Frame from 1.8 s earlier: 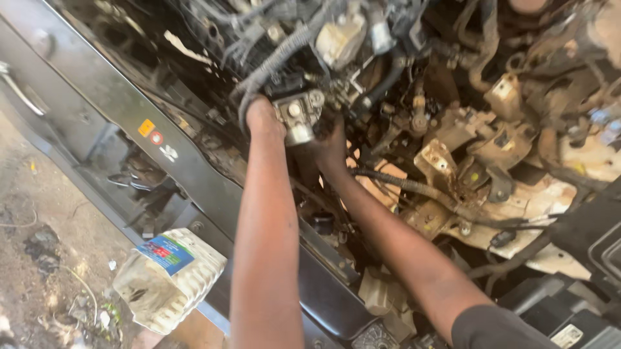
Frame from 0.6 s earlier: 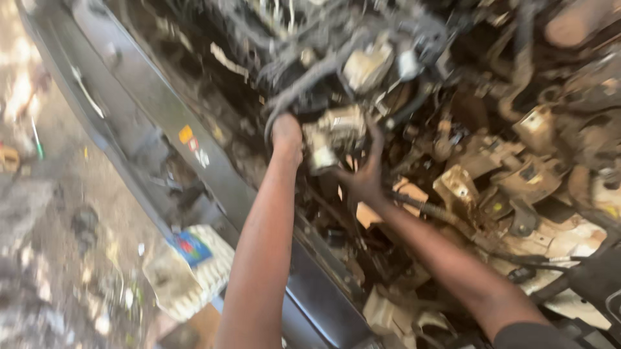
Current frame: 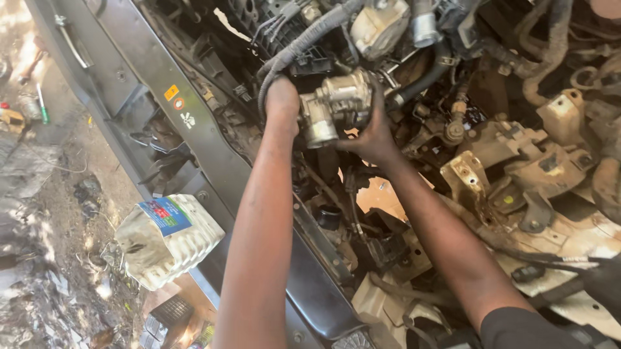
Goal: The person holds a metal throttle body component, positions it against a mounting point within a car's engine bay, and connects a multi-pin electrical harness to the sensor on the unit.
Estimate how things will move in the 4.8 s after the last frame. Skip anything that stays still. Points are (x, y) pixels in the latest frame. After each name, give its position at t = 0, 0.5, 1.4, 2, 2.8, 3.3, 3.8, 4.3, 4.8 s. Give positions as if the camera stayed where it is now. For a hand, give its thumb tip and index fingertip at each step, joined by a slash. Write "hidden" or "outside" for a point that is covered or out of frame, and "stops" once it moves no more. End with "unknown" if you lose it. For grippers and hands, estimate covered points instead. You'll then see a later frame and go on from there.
metal throttle body: (336, 105) (328, 110) (334, 130) (337, 117) (331, 115) (344, 109) (340, 118) (338, 113) (338, 110)
left hand: (278, 66)/(283, 67) (280, 79)/(284, 85) (286, 71)/(297, 110) (283, 70)/(295, 92) (302, 80)/(296, 103) (296, 73)/(297, 102) (296, 69)/(300, 90) (313, 94)/(298, 99) (311, 93)/(298, 104)
right hand: (328, 145)/(370, 73) (319, 144)/(358, 82) (325, 151)/(371, 120) (331, 148)/(375, 90) (322, 148)/(362, 83) (335, 140)/(378, 83) (329, 146)/(370, 88) (325, 144)/(365, 87) (325, 146)/(369, 83)

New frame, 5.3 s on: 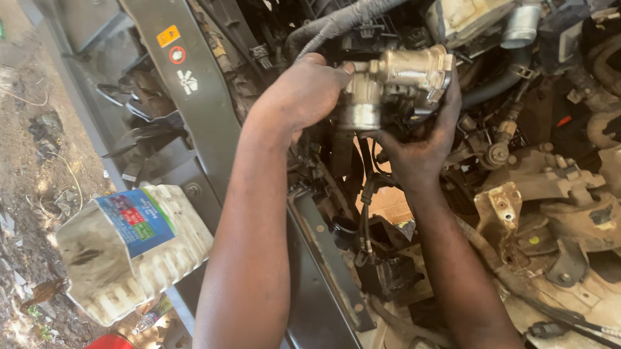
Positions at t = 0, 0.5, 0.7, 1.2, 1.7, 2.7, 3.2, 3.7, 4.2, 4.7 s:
metal throttle body: (396, 85) (392, 78) (394, 76) (387, 77) (391, 72) (405, 72) (402, 73) (399, 76) (371, 81) (373, 75)
left hand: (352, 65)/(334, 80) (357, 66)/(330, 91) (357, 66)/(334, 94) (368, 47)/(342, 80) (361, 21)/(351, 72) (356, 49)/(361, 55) (353, 19)/(358, 49) (384, 58)/(328, 61) (354, 62)/(337, 67) (360, 56)/(346, 64)
right hand: (363, 134)/(448, 74) (361, 131)/(441, 70) (369, 135)/(443, 82) (340, 155)/(350, 147) (322, 178)/(330, 155) (329, 177)/(335, 153) (326, 182)/(337, 150) (326, 180)/(334, 159) (328, 180)/(334, 156) (365, 147)/(368, 148)

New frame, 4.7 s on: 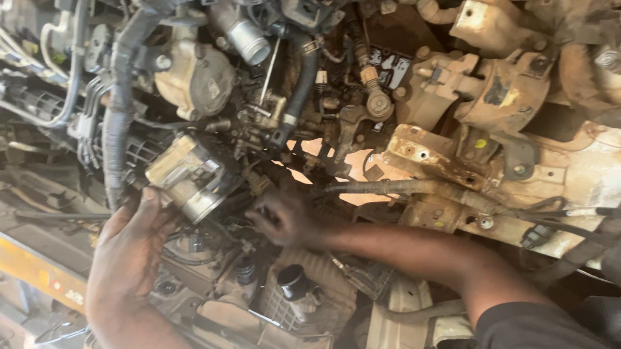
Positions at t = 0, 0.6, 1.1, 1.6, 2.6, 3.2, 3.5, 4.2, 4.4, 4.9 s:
metal throttle body: (189, 177) (198, 170) (189, 171) (141, 191) (152, 183) (157, 180) (156, 181) (158, 180) stops
grey multi-pin connector on a wire: (219, 126) (175, 112) (195, 119) (227, 171) (212, 182) (213, 187) (218, 192) (213, 196) (206, 194) (213, 199)
left hand: (152, 191)/(165, 188) (157, 189)/(161, 194) (155, 187)/(166, 202) (149, 189)/(135, 196) (158, 192)/(174, 204) (150, 203)/(135, 195) (186, 220)/(167, 190) (176, 210)/(168, 199) (173, 211)/(162, 209) (173, 222)/(179, 205)
right hand: (249, 214)/(254, 210) (145, 142)/(144, 148) (102, 168)/(114, 171) (206, 197)/(190, 181) (215, 203)/(203, 170) (222, 198)/(203, 174) (225, 194)/(203, 174) (221, 199)/(204, 174) (221, 198)/(206, 175) (227, 194)/(208, 172)

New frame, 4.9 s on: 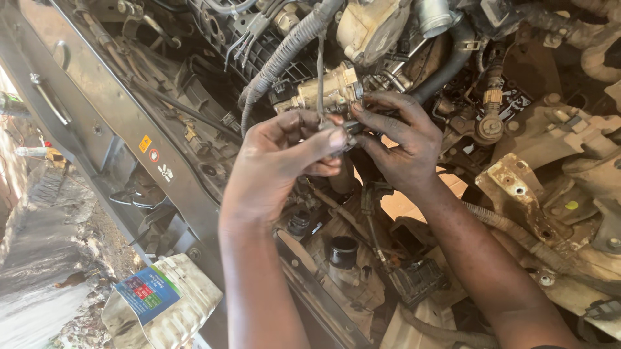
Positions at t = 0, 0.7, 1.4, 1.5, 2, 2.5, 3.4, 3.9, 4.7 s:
metal throttle body: (327, 93) (325, 93) (323, 94) (321, 93) (324, 94) (332, 91) (334, 86) (337, 87) (346, 89)
grey multi-pin connector on a wire: (340, 136) (329, 134) (332, 126) (332, 125) (335, 118) (321, 133) (350, 133) (362, 132) (339, 120)
left hand: (341, 132)/(339, 122) (328, 110)/(318, 126) (324, 98)/(312, 136) (326, 97)/(313, 138) (329, 94)/(327, 129) (309, 106)/(291, 114) (344, 140)/(338, 110) (349, 137)/(351, 114) (333, 135)/(322, 116)
right hand: (351, 138)/(357, 108) (348, 139)/(357, 109) (345, 138)/(356, 114) (344, 138)/(354, 115) (346, 136)/(353, 114) (343, 136)/(340, 114) (350, 129)/(349, 111) stops

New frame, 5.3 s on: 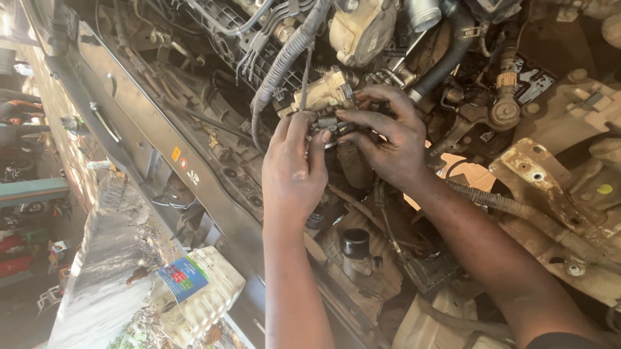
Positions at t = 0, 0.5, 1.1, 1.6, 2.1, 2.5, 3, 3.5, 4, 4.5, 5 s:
metal throttle body: (322, 97) (324, 97) (320, 106) (326, 106) (328, 107) (334, 102) (331, 101) (331, 97) (328, 99) (325, 100) (324, 106)
grey multi-pin connector on a wire: (327, 124) (332, 138) (346, 134) (347, 138) (344, 139) (340, 134) (316, 137) (322, 137) (325, 125) (325, 130) (298, 126)
left hand: (323, 130)/(313, 115) (317, 133)/(304, 118) (268, 82)/(267, 74) (287, 79)/(270, 68) (332, 88)/(289, 24) (330, 77)/(284, 27) (308, 89)/(285, 28) (317, 132)/(292, 137) (325, 127)/(317, 125) (312, 131)/(312, 125) (297, 130)/(290, 118)
right hand: (341, 137)/(342, 110) (347, 134)/(344, 112) (362, 133)/(345, 114) (354, 136)/(342, 115) (344, 135)/(336, 116) (354, 134)/(362, 117) (333, 142)/(325, 143) (337, 137)/(331, 134) (353, 135)/(368, 123) (357, 130)/(364, 109) (354, 129)/(364, 108)

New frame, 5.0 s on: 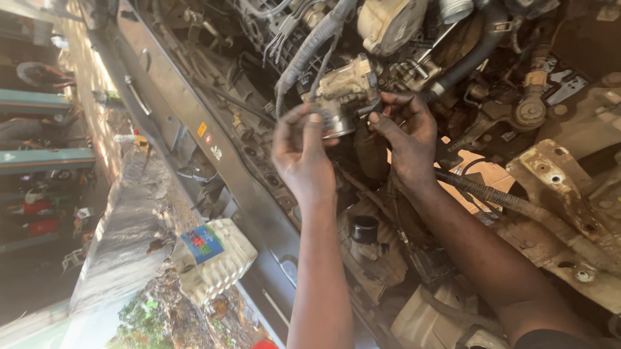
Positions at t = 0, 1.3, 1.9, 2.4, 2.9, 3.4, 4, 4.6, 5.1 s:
metal throttle body: (344, 92) (341, 96) (350, 113) (332, 144) (309, 131) (310, 127) (321, 123) (319, 127) (322, 132)
grey multi-pin connector on a wire: (318, 109) (372, 67) (372, 67) (372, 67) hidden hidden hidden hidden hidden
left hand: (317, 112)/(312, 101) (331, 112)/(305, 103) (317, 127)/(315, 112) (284, 124)/(315, 120) (267, 115)/(297, 105) (269, 119)/(297, 108) (281, 106)/(308, 97) (291, 121)/(314, 105) (282, 126)/(311, 106)
right hand: (372, 116)/(384, 97) (373, 108)/(366, 72) (377, 129)/(376, 84) (322, 179)/(364, 112) (331, 175)/(341, 128) (328, 189)/(338, 146) (344, 158)/(363, 129) (353, 148)/(359, 133) (359, 146)/(363, 135)

